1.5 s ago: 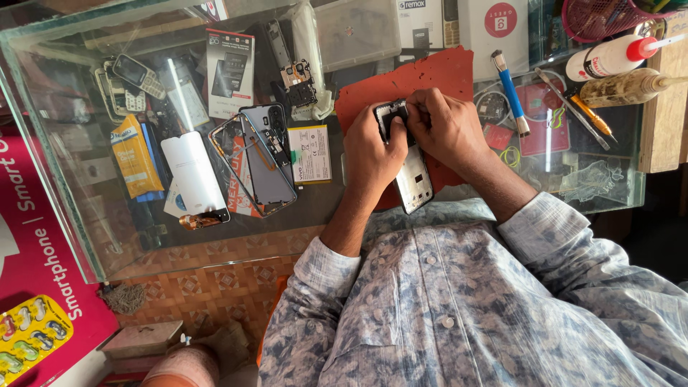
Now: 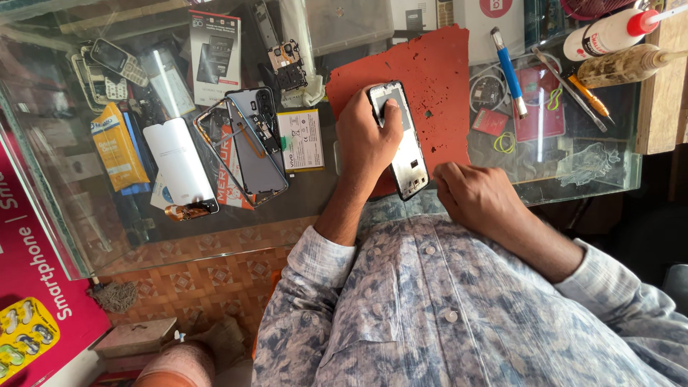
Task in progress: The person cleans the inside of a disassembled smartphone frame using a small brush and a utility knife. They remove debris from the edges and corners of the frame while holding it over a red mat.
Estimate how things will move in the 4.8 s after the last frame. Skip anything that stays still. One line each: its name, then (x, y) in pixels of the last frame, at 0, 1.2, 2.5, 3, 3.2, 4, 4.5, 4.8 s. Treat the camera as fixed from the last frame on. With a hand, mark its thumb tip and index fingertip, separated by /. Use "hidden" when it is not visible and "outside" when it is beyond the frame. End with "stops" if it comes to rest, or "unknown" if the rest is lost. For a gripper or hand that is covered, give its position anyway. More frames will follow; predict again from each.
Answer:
smartphone frame: (399, 141) (399, 142) (399, 141) (382, 121) (380, 124) (395, 147) stops
small metal knife blade: hidden hidden hidden hidden (421, 133) (426, 134) (426, 162) (427, 155)
left hand: (391, 101)/(387, 90) (392, 103)/(387, 93) (393, 102)/(389, 95) (364, 92)/(359, 75) (360, 101)/(354, 85) (388, 150)/(360, 133) (391, 156)/(365, 142) (390, 155)/(365, 140)
right hand: (438, 183)/(443, 178) (404, 82)/(412, 78) (408, 87)/(419, 83) (420, 128)/(422, 123) (429, 142)/(433, 138) (432, 142)/(436, 136) (434, 170)/(438, 163) (433, 163)/(437, 156)

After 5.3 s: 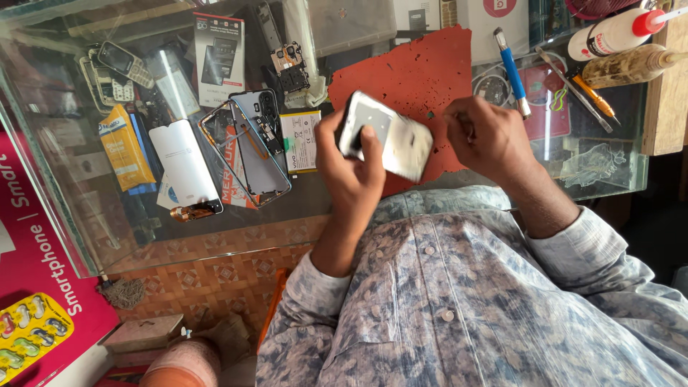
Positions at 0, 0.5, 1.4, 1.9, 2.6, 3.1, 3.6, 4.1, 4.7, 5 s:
smartphone frame: (386, 137) (394, 150) (388, 117) (381, 117) (388, 135) (375, 98) (404, 123) stops
small metal knife blade: hidden hidden hidden (423, 133) (406, 184) (450, 119) (432, 72) (424, 71) (421, 69) (426, 82)
left hand: (368, 129)/(350, 112) (389, 112)/(386, 104) (376, 86)/(368, 65) (365, 95)/(354, 71) (375, 130)/(359, 109) (359, 126)/(322, 116) (403, 150)/(383, 108) (407, 150)/(386, 109) stops
right hand: (451, 118)/(454, 110) (405, 99)/(412, 92) (417, 102)/(419, 96) (432, 142)/(433, 138) (416, 185)/(420, 180) (459, 126)/(462, 118) (430, 76)/(438, 72) (424, 74)/(431, 72) (423, 75)/(434, 74) (426, 97)/(434, 95)

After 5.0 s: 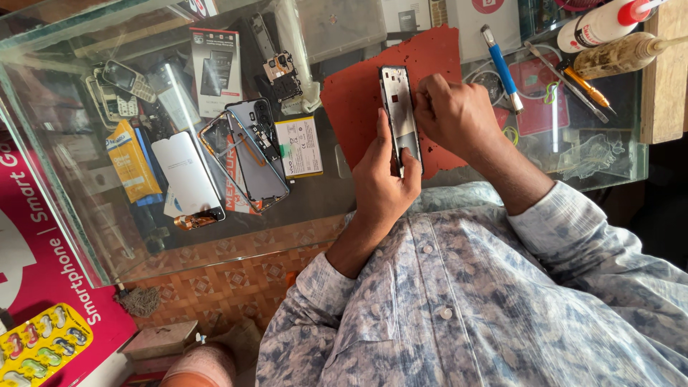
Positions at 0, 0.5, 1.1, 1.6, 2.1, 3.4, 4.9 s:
smartphone frame: (400, 120) (402, 124) (385, 125) (385, 124) (385, 126) (387, 125) (392, 127)
small metal knife blade: (420, 82) (429, 104) (440, 129) stops
brownish squeeze bottle with nozzle: (616, 56) (616, 56) (624, 54) (460, 106) (445, 106) (479, 202) (656, 50)
left hand: (405, 150)/(381, 108) (404, 122)/(378, 65) (379, 118)/(358, 60) (379, 120)/(356, 57) (378, 122)/(358, 58) (383, 123)/(359, 63) (385, 120)/(363, 61)
right hand: (420, 96)/(428, 94) (422, 139)/(431, 129) (609, 85)/(687, 63) (452, 119)/(468, 83) (434, 120)/(449, 83) (471, 215)/(472, 182) (636, 78)/outside

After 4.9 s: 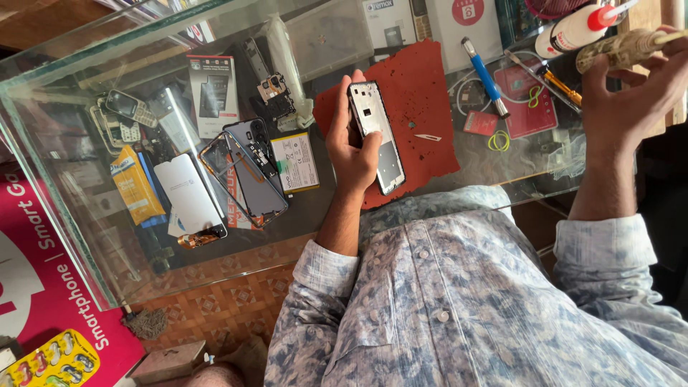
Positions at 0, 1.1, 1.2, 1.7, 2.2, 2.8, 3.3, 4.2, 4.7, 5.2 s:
small metal knife blade: (428, 138) (405, 79) (394, 79) (381, 84) (380, 83) (389, 115) (397, 140) (402, 159) (389, 105) (386, 77)
brownish squeeze bottle with nozzle: (617, 52) (596, 56) stops
right hand: (605, 78)/(653, 46) (416, 85)/(413, 74) (399, 84)/(398, 79) (387, 84)/(388, 81) (385, 86)/(387, 82) (389, 98)/(394, 93) (402, 148)/(410, 142) (407, 164)/(406, 157) (393, 114)/(391, 105) (385, 77)/(389, 73)

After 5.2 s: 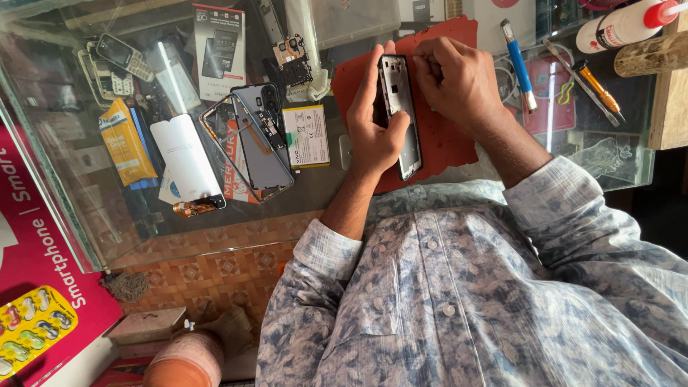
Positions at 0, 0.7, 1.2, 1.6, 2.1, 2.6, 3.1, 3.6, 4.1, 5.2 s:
small metal knife blade: (417, 57) (412, 60) (413, 59) (414, 78) (417, 101) (419, 123) (429, 159) (426, 151) (419, 84) (414, 59)
right hand: (416, 57)/(421, 54) (417, 59)/(420, 57) (417, 58)/(419, 56) (417, 68)/(420, 67) (420, 93)/(425, 91) (430, 129)/(429, 124) (435, 165)/(437, 162) (429, 157)/(431, 153) (417, 88)/(421, 82) (416, 58)/(419, 55)

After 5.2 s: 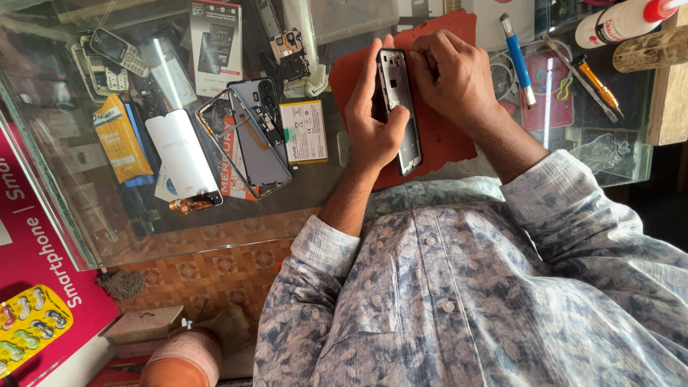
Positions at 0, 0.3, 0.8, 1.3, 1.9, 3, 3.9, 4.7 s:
small metal knife blade: (414, 52) (414, 52) hidden hidden (421, 118) (422, 86) hidden hidden
right hand: (416, 51)/(419, 48) (416, 51)/(420, 47) (417, 58)/(421, 58) (419, 82)/(424, 79) (431, 125)/(431, 120) (421, 97)/(422, 86) (416, 61)/(421, 57) (413, 50)/(418, 46)

